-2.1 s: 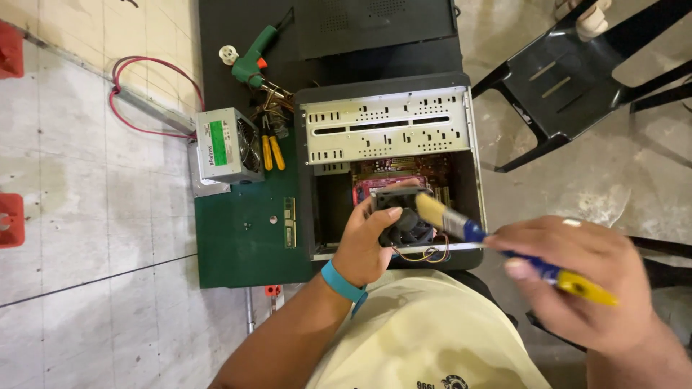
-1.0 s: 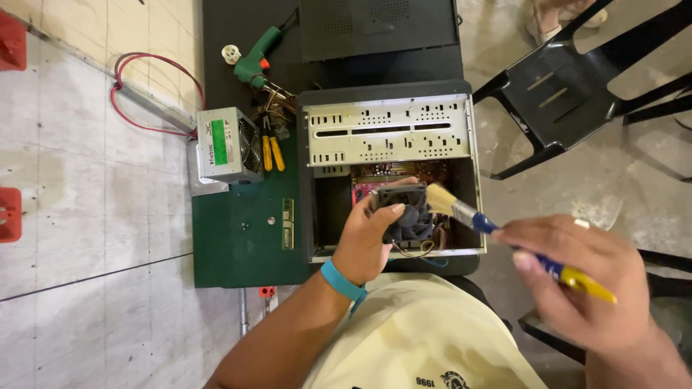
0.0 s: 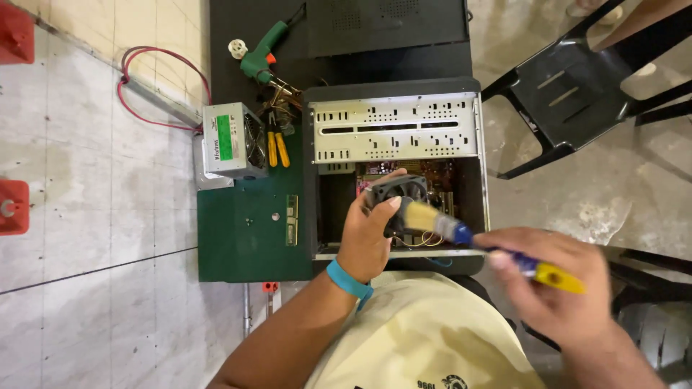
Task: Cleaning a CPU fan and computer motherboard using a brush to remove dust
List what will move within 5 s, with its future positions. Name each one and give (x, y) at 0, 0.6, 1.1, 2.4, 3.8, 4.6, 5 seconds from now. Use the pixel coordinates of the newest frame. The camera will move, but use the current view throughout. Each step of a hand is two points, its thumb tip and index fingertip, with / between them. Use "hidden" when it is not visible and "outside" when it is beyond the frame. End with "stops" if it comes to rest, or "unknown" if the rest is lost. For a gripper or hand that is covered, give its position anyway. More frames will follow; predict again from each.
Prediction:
paintbrush with blue and yellow handle: (490, 247) (517, 242) (534, 225) (533, 232) (523, 229) (508, 222) (522, 219)
black CPU fan with heatsink: (400, 204) (396, 204) (402, 212) (386, 221) (408, 214) (408, 219) (412, 218)
left hand: (397, 198)/(405, 171) (394, 213)/(398, 186) (400, 219)/(403, 202) (373, 207)/(414, 193) (416, 248)/(421, 189) stops
right hand: (493, 260)/(483, 244) (520, 243)/(509, 235) (541, 235)/(525, 219) (540, 237)/(520, 229) (534, 216)/(513, 222) (525, 217)/(503, 217) (536, 215)/(516, 212)

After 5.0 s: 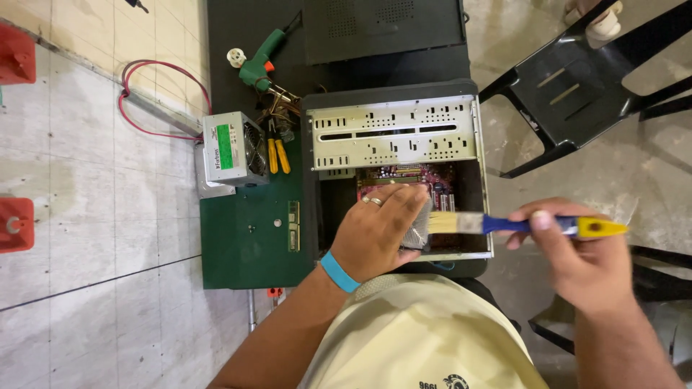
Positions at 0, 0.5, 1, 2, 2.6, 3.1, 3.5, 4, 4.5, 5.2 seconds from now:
paintbrush with blue and yellow handle: (521, 225) (520, 217) (506, 217) (474, 210) (398, 212) (387, 200) (386, 216) (414, 212) (440, 193) (471, 184)
black CPU fan with heatsink: (412, 225) (413, 226) (409, 224) (342, 244) (287, 255) (257, 252) (260, 252) (262, 250) (260, 253) (253, 253)
left hand: (421, 250)/(423, 193) (423, 254)/(423, 193) (419, 249)/(418, 189) (349, 264)/(325, 198) (287, 263)/(273, 221) (249, 251)/(238, 221) (253, 244)/(246, 240) (252, 242)/(250, 238) (248, 245)/(244, 242) (257, 243)/(230, 241)
right hand: (536, 221)/(515, 218) (531, 212)/(513, 210) (513, 209)/(494, 212) (490, 197)/(472, 202) (397, 214)/(393, 208) (386, 200)/(387, 194) (383, 218)/(382, 215) (420, 209)/(414, 207) (458, 186)/(444, 189) (499, 179)/(477, 179)

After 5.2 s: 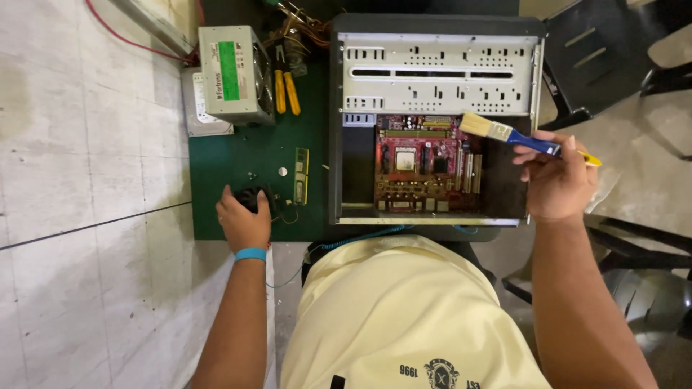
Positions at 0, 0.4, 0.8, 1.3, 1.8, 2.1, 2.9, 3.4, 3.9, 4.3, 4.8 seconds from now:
paintbrush with blue and yellow handle: (529, 142) (544, 156) (551, 168) (541, 181) (537, 211) (541, 226) (532, 193) (532, 186) (497, 151) (457, 151) (458, 154)
left hand: (260, 193)/(226, 188) (264, 193)/(227, 186) (255, 194)/(223, 185) (341, 141)/(342, 135) (361, 143)/(363, 136) (381, 138)/(379, 138) (392, 164)/(397, 163) (392, 164)/(406, 152) (401, 164)/(411, 150) (405, 159)/(409, 155) (397, 160)/(412, 149)
right hand: (568, 139)/(536, 137) (600, 142)/(552, 152) (611, 146)/(558, 160) (579, 170)/(552, 178) (544, 186)/(549, 200) (540, 195)/(547, 208) (567, 191)/(540, 188) (573, 179)/(548, 183) (504, 145)/(492, 151) (452, 144)/(449, 146) (450, 145)/(450, 151)

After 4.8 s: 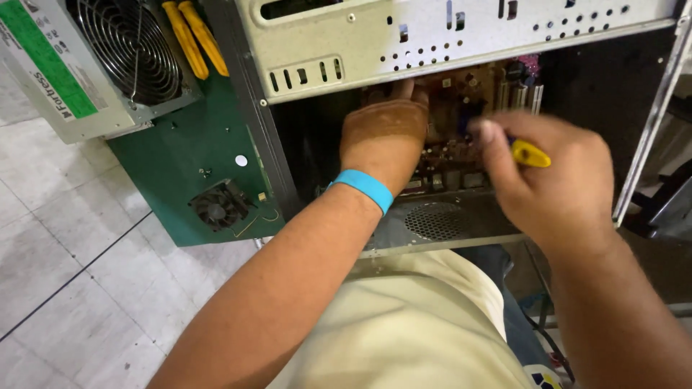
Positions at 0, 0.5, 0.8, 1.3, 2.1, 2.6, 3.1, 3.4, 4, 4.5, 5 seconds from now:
paintbrush with blue and yellow handle: (495, 140) (487, 163) (507, 168) (445, 168) (370, 180) (365, 190) (659, 231) (641, 217) (517, 214) (433, 204) (468, 176)
open computer case with red motherboard: (454, 67) (454, 67) (454, 67) (454, 67) (454, 67) (454, 67) (454, 83) (447, 90) (448, 121) (445, 132) (441, 133)
left hand: (396, 127)/(418, 97) (303, 194)/(312, 189) (182, 223)/(208, 240) (178, 243)/(188, 257) (290, 257)/(279, 197) (292, 248)/(282, 189) (306, 215)/(266, 148) (306, 222)/(264, 152) (307, 235)/(275, 176) (305, 233)/(268, 174) (307, 231)/(270, 171)
right hand: (480, 129)/(481, 129) (472, 158)/(474, 141) (489, 154)/(483, 138) (423, 167)/(433, 148) (346, 190)/(348, 160) (341, 204)/(350, 170) outside/(688, 221) outside/(636, 193) (499, 207)/(513, 186) (405, 211)/(411, 193) (443, 165)/(450, 154)

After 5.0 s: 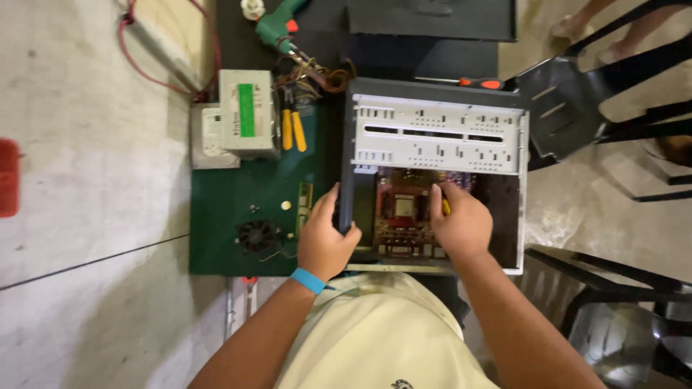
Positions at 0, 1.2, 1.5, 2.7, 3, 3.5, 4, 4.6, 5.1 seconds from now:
paintbrush with blue and yellow handle: (444, 202) (444, 204) (437, 200) (292, 240) (301, 237) (289, 256) (309, 234) (339, 224) (341, 215)
black CPU fan with heatsink: (258, 237) (257, 237) (241, 237) (243, 236) (244, 235) (256, 227) (230, 229) (250, 222) (259, 221)
left hand: (350, 226)/(337, 187) (270, 252)/(248, 221) (261, 251)/(231, 223) (272, 248)/(237, 230) (278, 248)/(240, 231) (282, 246)/(243, 231) (258, 244)/(217, 228) (246, 230)/(239, 224) (240, 232)/(248, 224)
right hand: (434, 192)/(435, 193) (471, 182)/(443, 198) (473, 193)/(446, 201) (310, 258)/(296, 237) (313, 250)/(298, 235) (309, 270)/(292, 258) (332, 248)/(314, 234) (373, 226)/(343, 217) (375, 206)/(346, 202)

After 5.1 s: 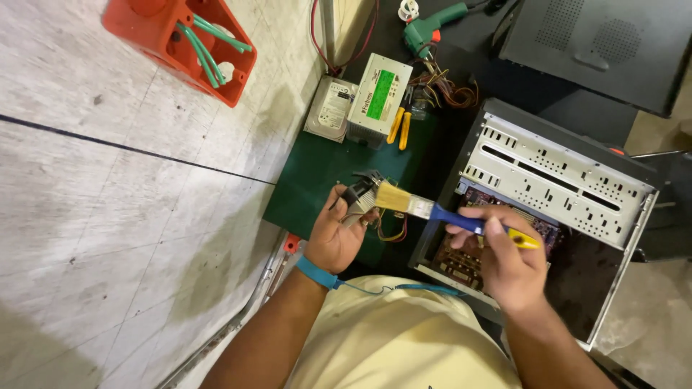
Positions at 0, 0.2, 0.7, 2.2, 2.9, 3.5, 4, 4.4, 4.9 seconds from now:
paintbrush with blue and yellow handle: (455, 219) (442, 234) (444, 231) (411, 247) (428, 261) (507, 247) (528, 221) (502, 230) (546, 231)
black CPU fan with heatsink: (362, 197) (366, 194) (361, 188) (373, 186) (380, 185) (386, 199) (393, 212) (372, 210) (342, 194)
left hand: (342, 200)/(349, 195) (339, 191)/(351, 193) (331, 186)/(364, 173) (344, 184)/(373, 176) (359, 194)/(362, 193) (360, 201)/(367, 196) (363, 216)/(371, 207) (358, 215)/(357, 207) (351, 210)/(330, 187)
right hand: (496, 224)/(463, 210) (473, 241)/(449, 226) (466, 255)/(449, 236) (424, 271)/(414, 255) (446, 290)/(436, 271) (544, 279)/(525, 252) (579, 226)/(541, 213) (540, 231)/(510, 228) (577, 235)/(555, 227)

